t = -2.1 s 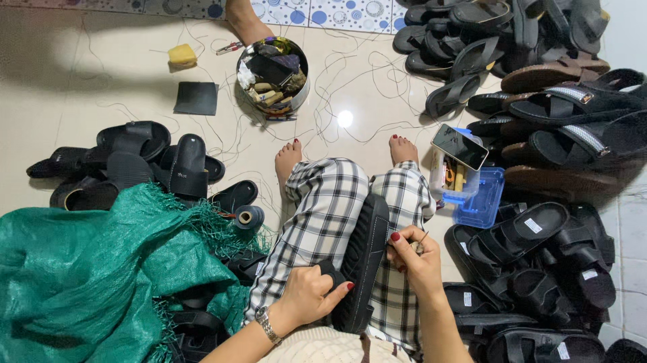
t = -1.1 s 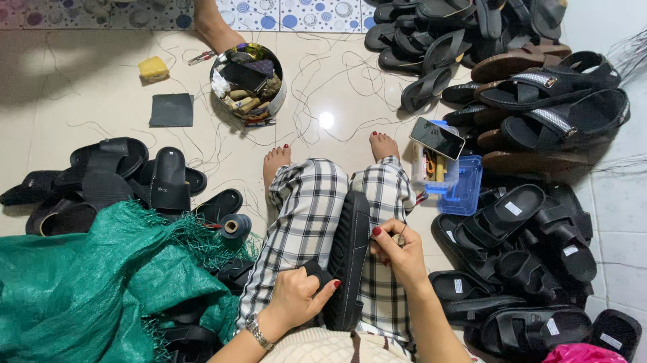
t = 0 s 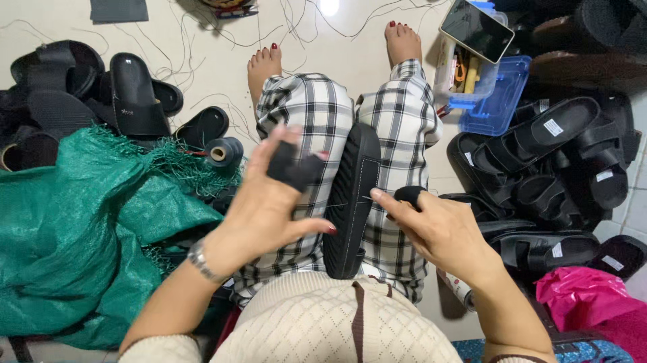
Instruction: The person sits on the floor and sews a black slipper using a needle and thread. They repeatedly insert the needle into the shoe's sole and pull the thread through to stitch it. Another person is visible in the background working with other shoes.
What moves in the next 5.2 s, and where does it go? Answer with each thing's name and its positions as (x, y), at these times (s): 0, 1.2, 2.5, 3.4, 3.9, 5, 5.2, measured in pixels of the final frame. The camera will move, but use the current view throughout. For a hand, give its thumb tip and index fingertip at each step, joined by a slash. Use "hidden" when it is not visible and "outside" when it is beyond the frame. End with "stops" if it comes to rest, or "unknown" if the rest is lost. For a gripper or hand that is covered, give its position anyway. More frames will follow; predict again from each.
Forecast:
wooden-handled stitching awl: (402, 206) (373, 200) (422, 204) (429, 201) (432, 199) (405, 197) (406, 196)
thin sewing thread: (339, 205) (338, 193) (370, 202) (344, 196) (367, 204) (342, 198) (341, 198)
left hand: (328, 229)/(319, 151) (345, 228)/(336, 169) (361, 226)/(342, 171) (237, 176)/(231, 159) (341, 228)/(341, 206) (348, 231)/(350, 141) (354, 228)/(356, 145)
right hand: (403, 216)/(378, 193) (375, 209)/(368, 190) (392, 222)/(393, 220) (505, 189)/(502, 159) (404, 207)/(404, 214) (403, 208)/(375, 187) (408, 213)/(374, 186)

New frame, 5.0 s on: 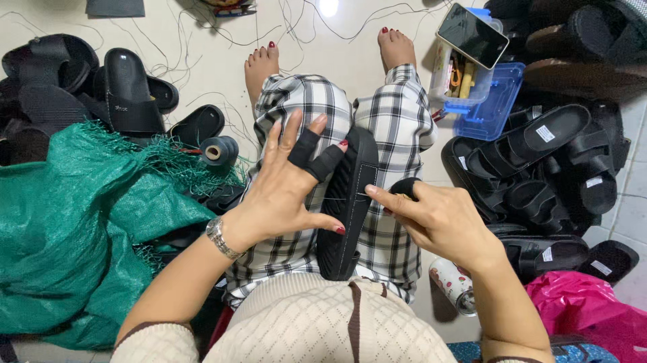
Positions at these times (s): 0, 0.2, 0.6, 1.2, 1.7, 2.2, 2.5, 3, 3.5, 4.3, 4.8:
wooden-handled stitching awl: (398, 200) (399, 199) (365, 192) (367, 188) (415, 218) (421, 212) (391, 225) hidden hidden (425, 187) (464, 151)
thin sewing thread: (337, 200) (336, 199) (332, 193) (333, 189) (363, 197) (366, 200) (365, 197) (357, 196) (357, 193) (360, 199) (359, 189)
left hand: (342, 232)/(345, 143) (348, 230)/(351, 147) (345, 228)/(347, 144) (327, 201)/(331, 186) (350, 223)/(331, 181) (354, 225)/(340, 170) (343, 219)/(335, 179) (242, 176)/(239, 152) (327, 207)/(325, 190) (337, 217)/(325, 186) (257, 226)/(255, 236)
right hand: (396, 211)/(369, 189) (401, 215)/(368, 189) (381, 209)/(360, 185) (381, 200)/(346, 176) (433, 241)/(407, 212) (386, 230)/(384, 230) (401, 212)/(386, 202) (458, 191)/(451, 166) (514, 170)/(514, 159) (397, 181)/(391, 187) (434, 154)/(439, 133)

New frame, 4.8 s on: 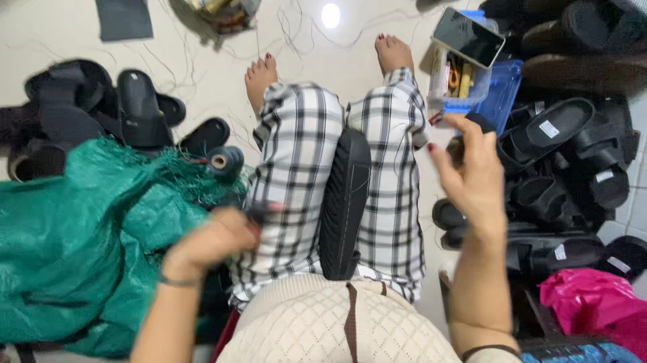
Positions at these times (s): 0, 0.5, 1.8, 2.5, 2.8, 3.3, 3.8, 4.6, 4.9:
wooden-handled stitching awl: (456, 150) (394, 194) (361, 187) (425, 226) (404, 204) (395, 208) (400, 191) (409, 164) (406, 174)
thin sewing thread: (356, 192) (331, 197) (334, 187) (362, 192) (363, 192) (365, 192) (358, 186) (358, 193) (357, 193)
left hand: (260, 230)/(258, 241) (339, 227)/(336, 143) (331, 202)/(329, 187) (334, 216)/(313, 175) (358, 224)/(334, 163) (349, 218)/(328, 169) (235, 159)/(221, 137) (331, 237)/(309, 250) (225, 169)/(210, 191)
right hand: (427, 154)/(430, 134) (393, 207)/(365, 185) (372, 194)/(366, 189) (408, 237)/(402, 198) (378, 202)/(378, 200) (406, 191)/(385, 169) (461, 180)/(456, 146) (375, 151)/(378, 157) (429, 178)/(412, 159)

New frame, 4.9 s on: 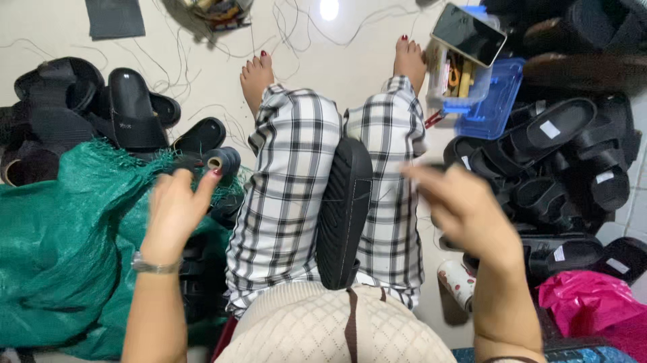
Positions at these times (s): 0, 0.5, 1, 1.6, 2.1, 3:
wooden-handled stitching awl: (406, 180) (400, 195) (362, 186) (393, 198) (391, 198) (387, 197)
thin sewing thread: (356, 198) (334, 197) (325, 194) (340, 196) (366, 195) (356, 202)
left hand: (220, 173)/(205, 195) (342, 230)/(343, 143) (345, 226)/(344, 141) (313, 221)/(325, 208) (350, 224)/(327, 193) (336, 211)/(328, 181)
right hand: (430, 184)/(413, 164) (400, 205)/(368, 186) (396, 209)/(357, 183) (410, 231)/(401, 211) (428, 231)/(392, 202) (379, 216)/(374, 208)

